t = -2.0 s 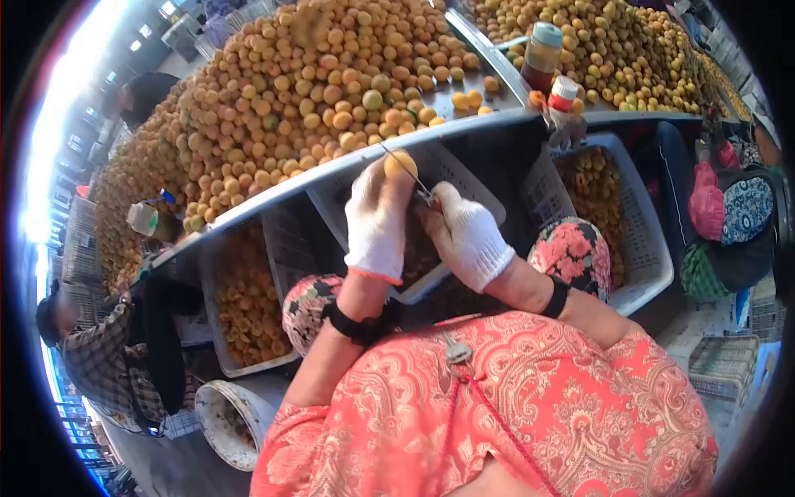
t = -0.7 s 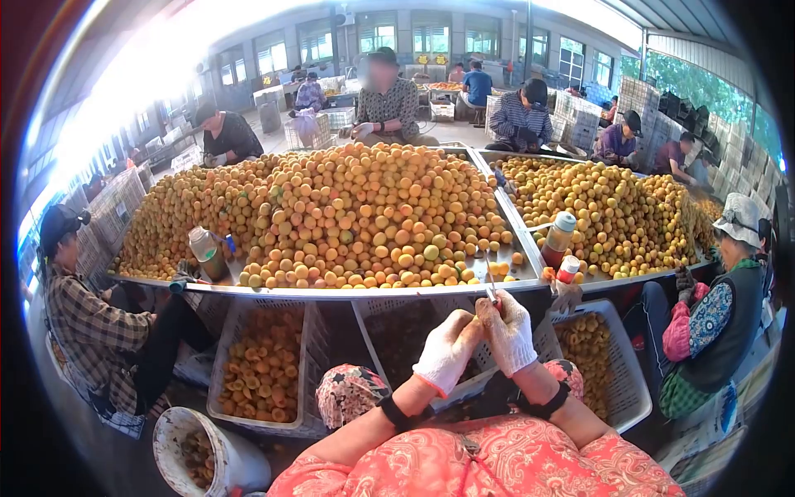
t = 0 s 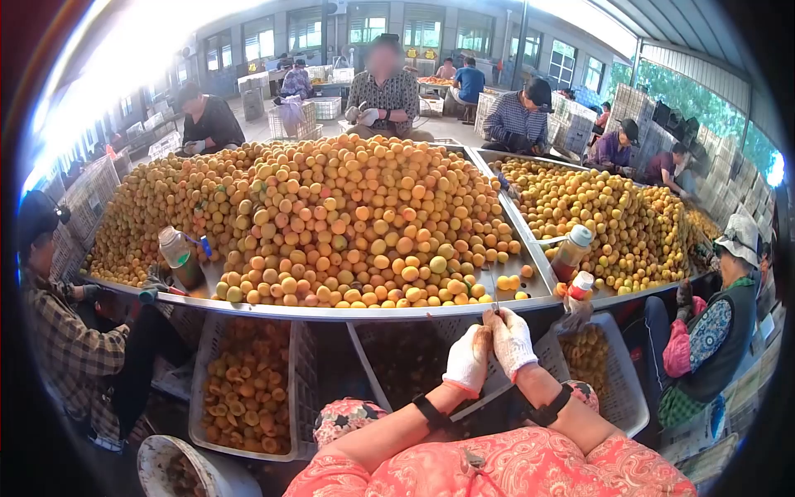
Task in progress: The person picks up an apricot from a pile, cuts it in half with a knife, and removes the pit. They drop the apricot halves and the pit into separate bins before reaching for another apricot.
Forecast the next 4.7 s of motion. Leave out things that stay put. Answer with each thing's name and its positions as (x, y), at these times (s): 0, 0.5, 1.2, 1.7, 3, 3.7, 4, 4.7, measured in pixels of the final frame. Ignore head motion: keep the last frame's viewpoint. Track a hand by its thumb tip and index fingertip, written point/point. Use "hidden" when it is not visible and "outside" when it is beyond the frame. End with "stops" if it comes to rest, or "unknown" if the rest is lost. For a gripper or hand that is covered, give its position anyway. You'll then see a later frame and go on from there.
curved knife with red handle: (496, 306) (460, 317) (496, 302) (493, 312) (544, 319) (530, 333) (532, 334) hidden
yellow apricot: (487, 326) (478, 329) (465, 334) (473, 341) (475, 341) (478, 330) (477, 327) hidden
left hand: (488, 331)/(492, 339) (453, 320)/(476, 322) (450, 312)/(473, 326) (474, 318)/(484, 317) (484, 335)/(488, 328) (489, 338)/(489, 326) (480, 336)/(483, 327) (488, 341)/(492, 357)
right hand: (486, 312)/(484, 319) (454, 322)/(463, 323) (480, 307)/(484, 313) (480, 318)/(481, 319) (516, 310)/(506, 319) (533, 310)/(527, 327) (536, 313)/(532, 323) (490, 357)/(488, 347)

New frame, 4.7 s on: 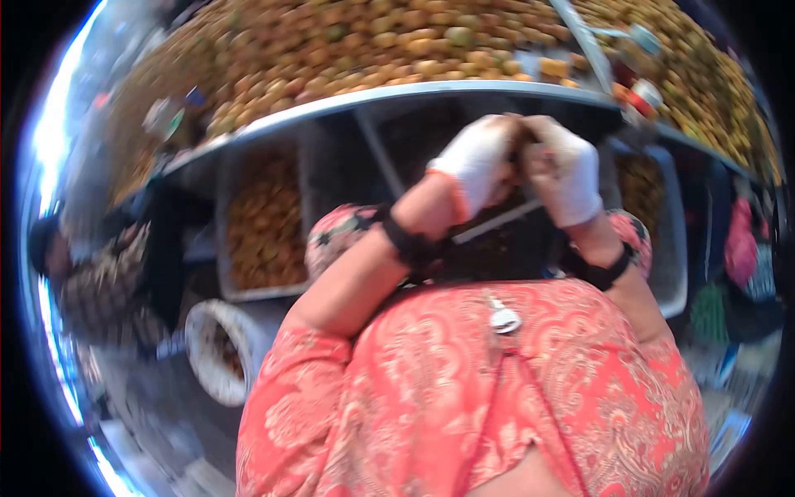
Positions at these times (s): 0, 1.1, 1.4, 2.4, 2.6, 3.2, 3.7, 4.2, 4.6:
curved knife with red handle: hidden (582, 134) (594, 139) (589, 173) (593, 172) (592, 173) (586, 168) (594, 163) (601, 163)
yellow-orange apricot: (546, 65) (546, 65) (549, 70) (578, 123) (581, 121) (614, 118) (596, 115) (589, 103) (588, 105)
left hand: (518, 117)/(526, 142) (551, 70)/(554, 52) (547, 73)/(544, 65) (587, 144)/(572, 104) (589, 141)/(576, 106) (616, 137)/(609, 99) (582, 94)/(585, 88) (593, 111)/(578, 85) (596, 123)/(574, 75)
right hand: (522, 141)/(520, 126) (578, 149)/(571, 148) (590, 150)/(583, 152) (588, 192)/(586, 193) (592, 189)/(589, 190) (587, 191)/(585, 191) (578, 186)/(581, 184) (588, 177)/(581, 187) (596, 183)/(590, 196)

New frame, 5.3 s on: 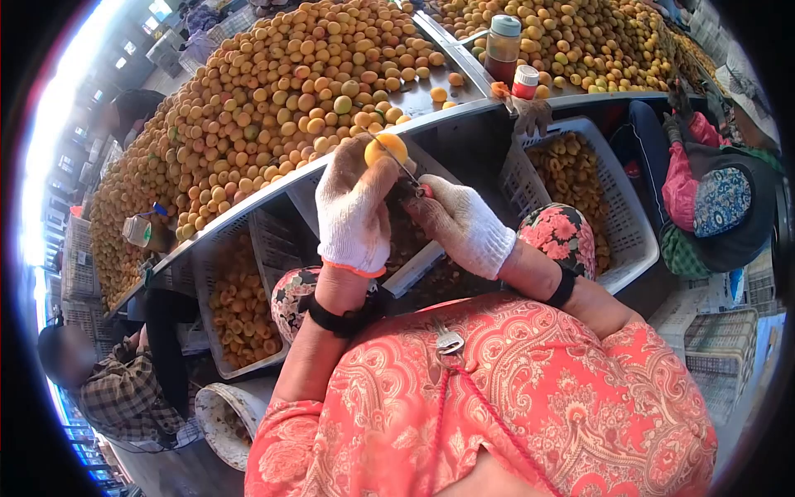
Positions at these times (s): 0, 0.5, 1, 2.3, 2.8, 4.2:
curved knife with red handle: (419, 188) (441, 170) (436, 136) (407, 168) (401, 179) (408, 181)
yellow-orange apricot: (385, 152) (365, 156) (373, 178) (399, 186) (398, 195) hidden
left hand: (379, 154)/(387, 140) (352, 155)/(363, 147) (350, 169)/(372, 159) (388, 183)/(400, 193) (378, 185)/(395, 201) (229, 174)/(227, 174)
right hand: (410, 204)/(418, 209) (420, 188)/(438, 191) (412, 164)/(412, 166) (395, 196)/(409, 184) (400, 207)/(397, 189) (410, 199)/(418, 192)

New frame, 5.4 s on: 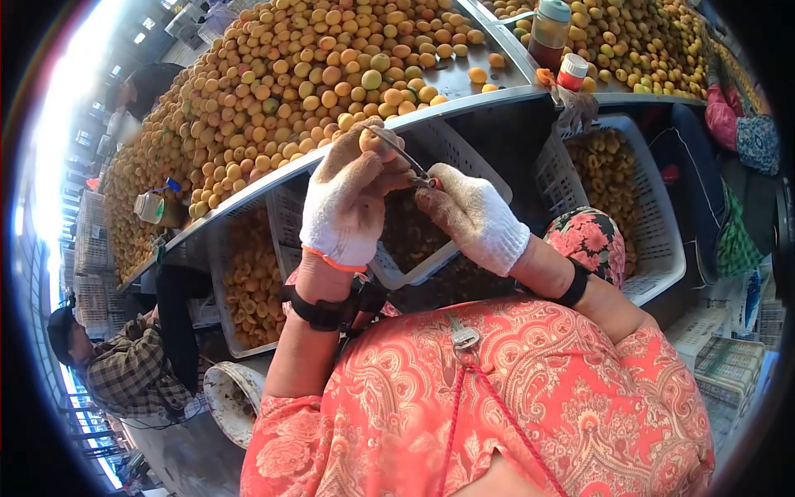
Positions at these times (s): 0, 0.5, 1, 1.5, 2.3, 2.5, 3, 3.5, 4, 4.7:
curved knife with red handle: (426, 180) (411, 195) (355, 229) (420, 192) (521, 135) (521, 133) (515, 138) (542, 138) (530, 148) (470, 166)
small orange apricot: (375, 142) (352, 161) (231, 383) hidden hidden hidden hidden hidden hidden hidden
golden apricot: hidden hidden hidden hidden hidden hidden hidden hidden (486, 116) (444, 181)
left hand: (372, 156)/(383, 128) (366, 173)/(360, 148) (237, 381)/(231, 377) (204, 256)/(200, 243) (424, 92)/(441, 79) (422, 88)/(436, 78) (450, 78)/(456, 64) (476, 85)/(488, 79) (480, 100)/(493, 97) (443, 204)/(428, 167)
right hand: (421, 196)/(435, 198) (416, 208)/(415, 208) (350, 243)/(362, 253) (409, 219)/(415, 224) (510, 147)/(506, 145) (510, 145)/(506, 148) (503, 150)/(500, 153) (532, 147)/(530, 154) (524, 159)/(521, 172) (459, 195)/(468, 185)

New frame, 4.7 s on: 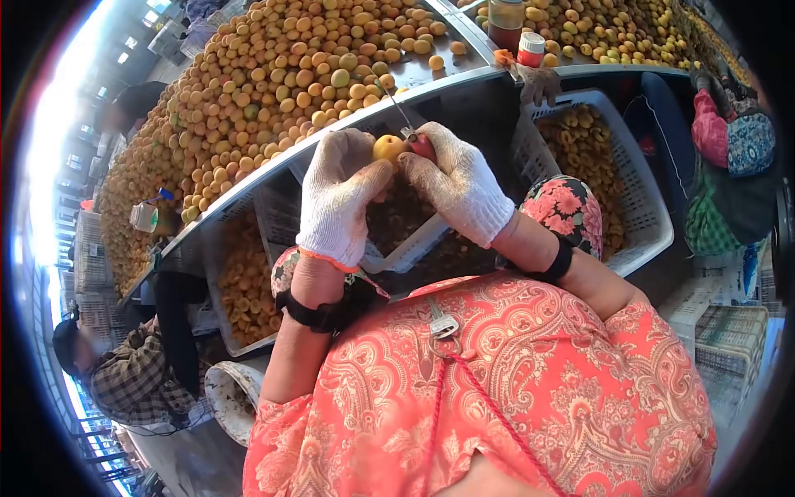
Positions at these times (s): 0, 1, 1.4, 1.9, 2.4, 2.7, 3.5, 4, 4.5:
curved knife with red handle: (411, 135) (407, 171) (408, 176) (403, 167) (420, 121) (422, 123) (436, 111) (404, 118) (435, 104)
golden apricot: (389, 150) (359, 142) (363, 145) (356, 125) (401, 153) (402, 152) (398, 150) (381, 151) (373, 150)
left hand: (387, 170)/(374, 140) (372, 153)/(363, 127) (376, 148)/(362, 120) (344, 116)/(360, 109) (404, 174)/(390, 122) (408, 179)/(406, 137) (381, 149)/(391, 130) (378, 148)/(391, 130) (361, 146)/(375, 130)
right hand: (403, 161)/(413, 153) (402, 186)/(417, 195) (399, 193)/(413, 200) (397, 181)/(414, 185) (400, 145)/(409, 151) (401, 148)/(412, 146) (417, 134)/(413, 133) (395, 148)/(398, 127) (400, 136)/(406, 139)

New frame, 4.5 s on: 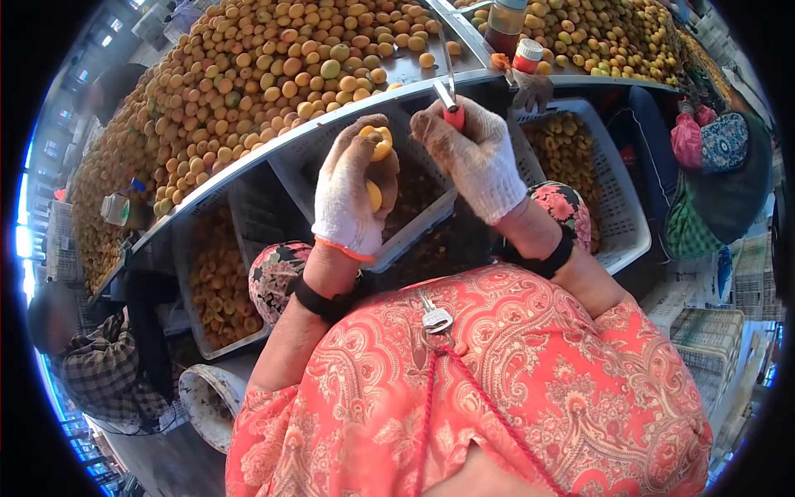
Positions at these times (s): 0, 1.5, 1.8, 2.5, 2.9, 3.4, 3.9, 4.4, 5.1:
curved knife with red handle: (451, 102) (444, 128) (449, 124) (444, 127) (452, 116) (418, 109) (380, 158) stops
golden apricot: (376, 144) (380, 178) (386, 173) hidden hidden hidden hidden hidden hidden
large orange apricot: hidden hidden hidden hidden hidden (329, 75) (331, 129) (337, 122) (348, 115)
left hand: (366, 139)/(379, 123) (371, 130)/(387, 149) (379, 148)/(397, 162) (207, 114)/(205, 111) (299, 68)/(286, 62) (326, 82)/(328, 63) (334, 140)/(338, 108) (346, 130)/(343, 98) (335, 108)/(328, 90)
right hand: (411, 131)/(417, 135) (428, 102)/(424, 124) (444, 97)/(432, 112) (421, 130)/(417, 137) (433, 126)/(431, 131) (414, 127)/(413, 128) (375, 173)/(389, 178) (377, 168)/(390, 168) (374, 171)/(384, 164)

